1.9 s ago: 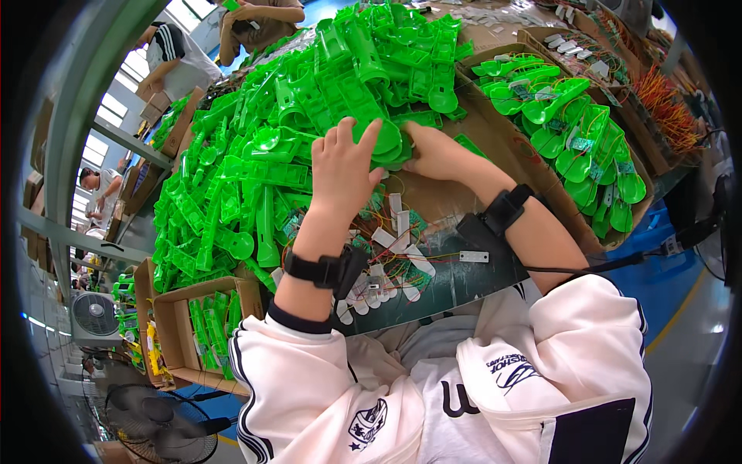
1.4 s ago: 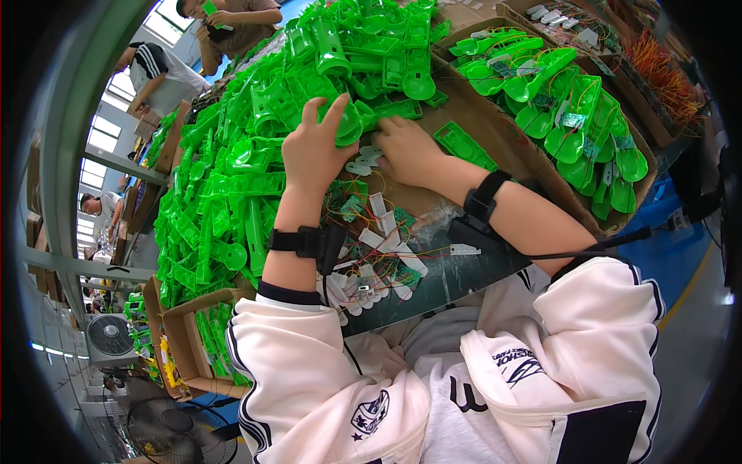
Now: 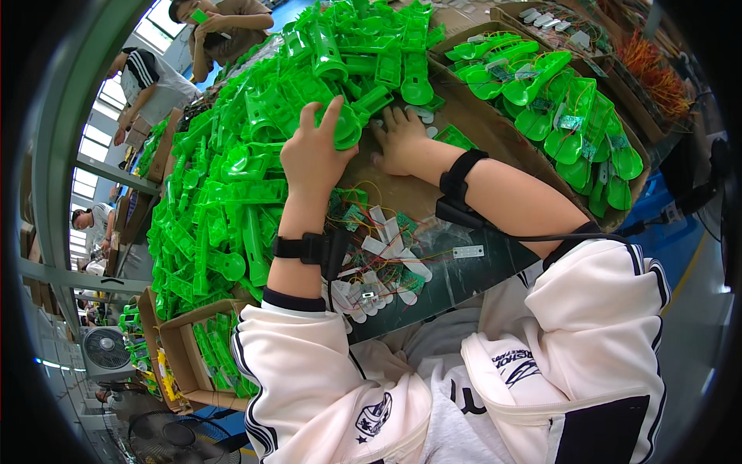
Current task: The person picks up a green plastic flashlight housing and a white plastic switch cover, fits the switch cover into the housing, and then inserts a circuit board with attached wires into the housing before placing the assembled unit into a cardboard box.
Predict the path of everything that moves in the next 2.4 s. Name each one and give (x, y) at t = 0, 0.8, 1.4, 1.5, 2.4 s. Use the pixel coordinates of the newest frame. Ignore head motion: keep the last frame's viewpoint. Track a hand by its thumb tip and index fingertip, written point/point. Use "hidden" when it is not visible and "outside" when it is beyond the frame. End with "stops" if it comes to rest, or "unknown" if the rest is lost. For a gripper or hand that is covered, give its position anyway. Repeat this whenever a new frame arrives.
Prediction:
bunch of green flashlight housings: (336, 114) (339, 112) (335, 132) (338, 124) (338, 124)
bunch of white switch covers: (380, 130) (393, 125) (395, 154) (399, 149) (382, 148)
left hand: (353, 147)/(340, 101) (353, 142)/(344, 99) (346, 161)/(338, 129) (336, 146)/(327, 155) (180, 206)/(171, 195)
right hand: (372, 154)/(377, 121) (391, 155)/(389, 131) (423, 169)/(422, 160) (427, 167)/(427, 161) (425, 174)/(420, 153)

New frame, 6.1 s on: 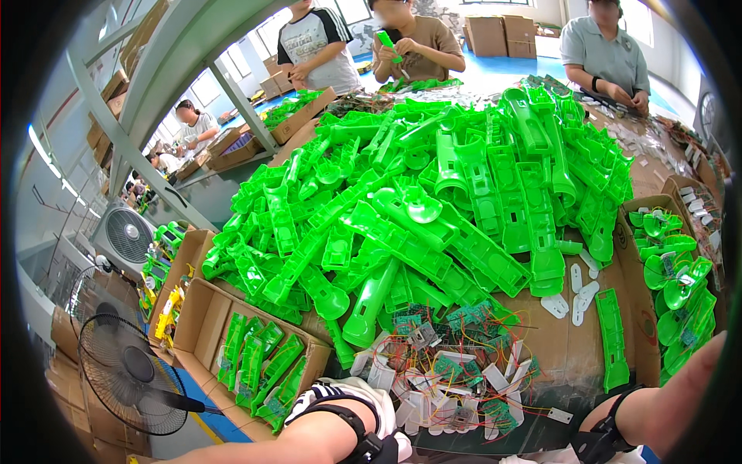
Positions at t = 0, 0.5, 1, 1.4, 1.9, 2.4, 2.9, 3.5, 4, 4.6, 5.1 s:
green flashlight housing: (611, 339) (611, 339) (611, 339) (611, 339) (611, 339) (599, 291) (597, 311) (558, 279) (503, 275) (503, 278) (513, 287)

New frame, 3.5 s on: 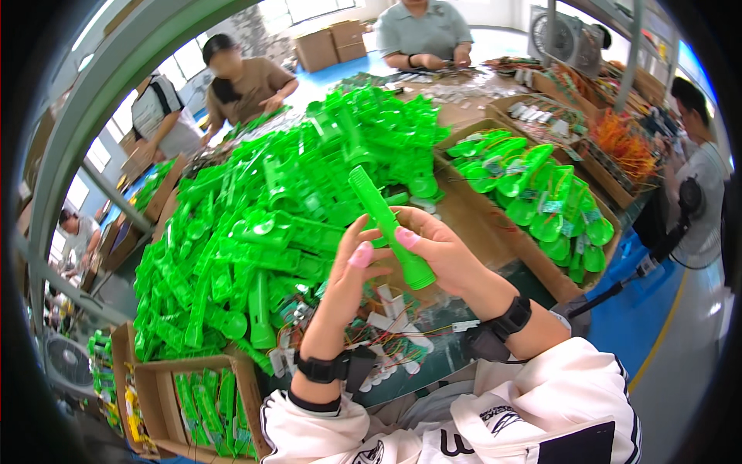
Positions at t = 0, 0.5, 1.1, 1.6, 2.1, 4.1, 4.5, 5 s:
green flashlight housing: (391, 226) (347, 245) (348, 247) (360, 250) (366, 252) (293, 242) (289, 251) (284, 254)
white oval switch cover: hidden hidden hidden (387, 257) (380, 268) (285, 251) (284, 260) (279, 261)
left hand: (365, 242)/(371, 219) (319, 244)/(345, 227) (326, 250)/(333, 220) (347, 254)/(341, 225) (355, 260)/(346, 227) (269, 245)/(278, 226) (274, 250)/(280, 233) (267, 251)/(277, 231)
right hand: (401, 232)/(383, 218) (434, 198)/(428, 187) (428, 206)/(425, 206) (396, 264)/(389, 243) (389, 277)/(381, 250) (498, 308)/(488, 273) (419, 302)/(419, 291) (420, 300)/(421, 287)

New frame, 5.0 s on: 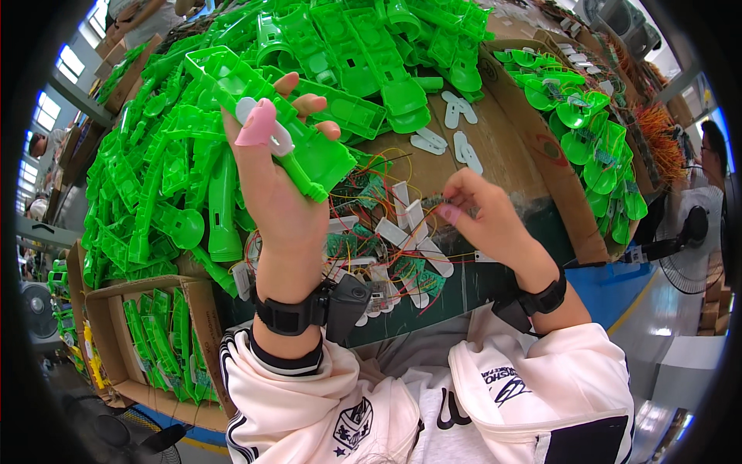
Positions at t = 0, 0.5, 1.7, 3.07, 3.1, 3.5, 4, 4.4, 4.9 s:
green flashlight housing: (272, 121) (267, 125) (342, 84) (270, 123) (270, 121) (285, 116) (271, 125) (276, 130) (276, 134)
white oval switch cover: (265, 126) (257, 132) (365, 176) (285, 150) (286, 151) (301, 150) (289, 163) (287, 164) (288, 170)
green circuit board with wires: (445, 206) (510, 94) (441, 149) (339, 96) (339, 98) (353, 102) (345, 122) (339, 118) (339, 132)
green circuit board with wires: hidden hidden hidden (603, 88) (605, 92) (649, 125) hidden (609, 21) outside
left hand: (250, 106)/(270, 82) (249, 108)/(247, 81) (434, 171)/(386, 96) (336, 115)/(299, 97) (338, 117)/(301, 99) (347, 120)/(314, 99) (338, 129)/(309, 106) (334, 131)/(307, 115) (330, 140)/(304, 123)
right hand: (443, 215)/(448, 199) (520, 110)/(518, 81) (481, 157)/(477, 133) (611, 103)/(598, 77) (614, 106)/(602, 80) (659, 140)/(653, 114) unknown

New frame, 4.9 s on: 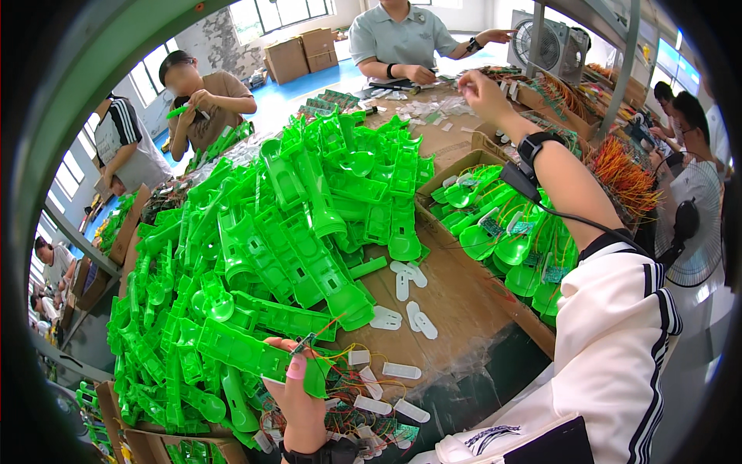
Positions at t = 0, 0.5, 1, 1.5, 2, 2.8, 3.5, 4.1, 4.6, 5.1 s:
green flashlight housing: (257, 356) (263, 352) (276, 337) (287, 338) (299, 345) (262, 344) (273, 334) (268, 338) (294, 343) (314, 333)
white oval switch cover: (274, 382) (280, 376) (290, 363) (297, 367) (310, 368) (291, 378) (309, 375) (316, 378) (309, 365) (324, 359)
green circuit board with wires: (303, 345) (310, 339) (328, 333) (356, 311) (356, 330) (360, 346) (354, 343) (355, 343) (361, 333) (347, 355)
left hand: (297, 358)/(277, 339) (309, 352)/(287, 333) (323, 347)/(304, 328) (328, 354)/(318, 335) (299, 356)/(317, 329) (325, 366)/(280, 316) (342, 360)/(296, 319) (344, 353)/(294, 327) (310, 358)/(308, 322) (312, 360)/(318, 313)
right hand: (466, 94)/(459, 88) (464, 144)/(452, 136) (347, 351)/(348, 303) (375, 313)/(369, 303) (376, 330)/(364, 316) (378, 353)/(371, 338) (371, 343)/(363, 332) (369, 340)/(367, 333) (375, 333)/(371, 325) (365, 355)/(357, 346)

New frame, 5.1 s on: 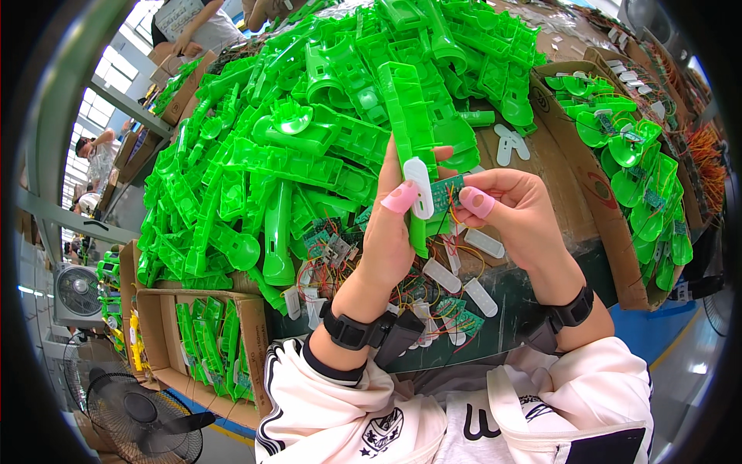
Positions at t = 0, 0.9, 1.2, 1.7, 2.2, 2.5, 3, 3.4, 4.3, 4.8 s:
green flashlight housing: (415, 151) (435, 144) (436, 145) (439, 142) (439, 135) (437, 133) (441, 140) (437, 138) (437, 144) (435, 137)
green circuit board with wires: (446, 191) (448, 193) (444, 195) (444, 200) (448, 199) (448, 200) (451, 201) (446, 202) stops
left hand: (408, 179)/(422, 134) (421, 181)/(397, 125) (414, 178)/(408, 130) (414, 182)/(410, 129) (454, 198)/(401, 128) (453, 199)/(401, 129) (457, 203)/(409, 132) (453, 198)/(442, 152) (454, 202)/(397, 134) (454, 201)/(439, 144)
right hand: (472, 195)/(461, 185) (472, 194)/(462, 193) (469, 195)/(463, 199) (470, 201)/(464, 204) (473, 197)/(475, 196) (482, 188)/(476, 185) (478, 198)/(458, 178) (468, 201)/(459, 184) (475, 211)/(462, 191) (477, 202)/(456, 183)

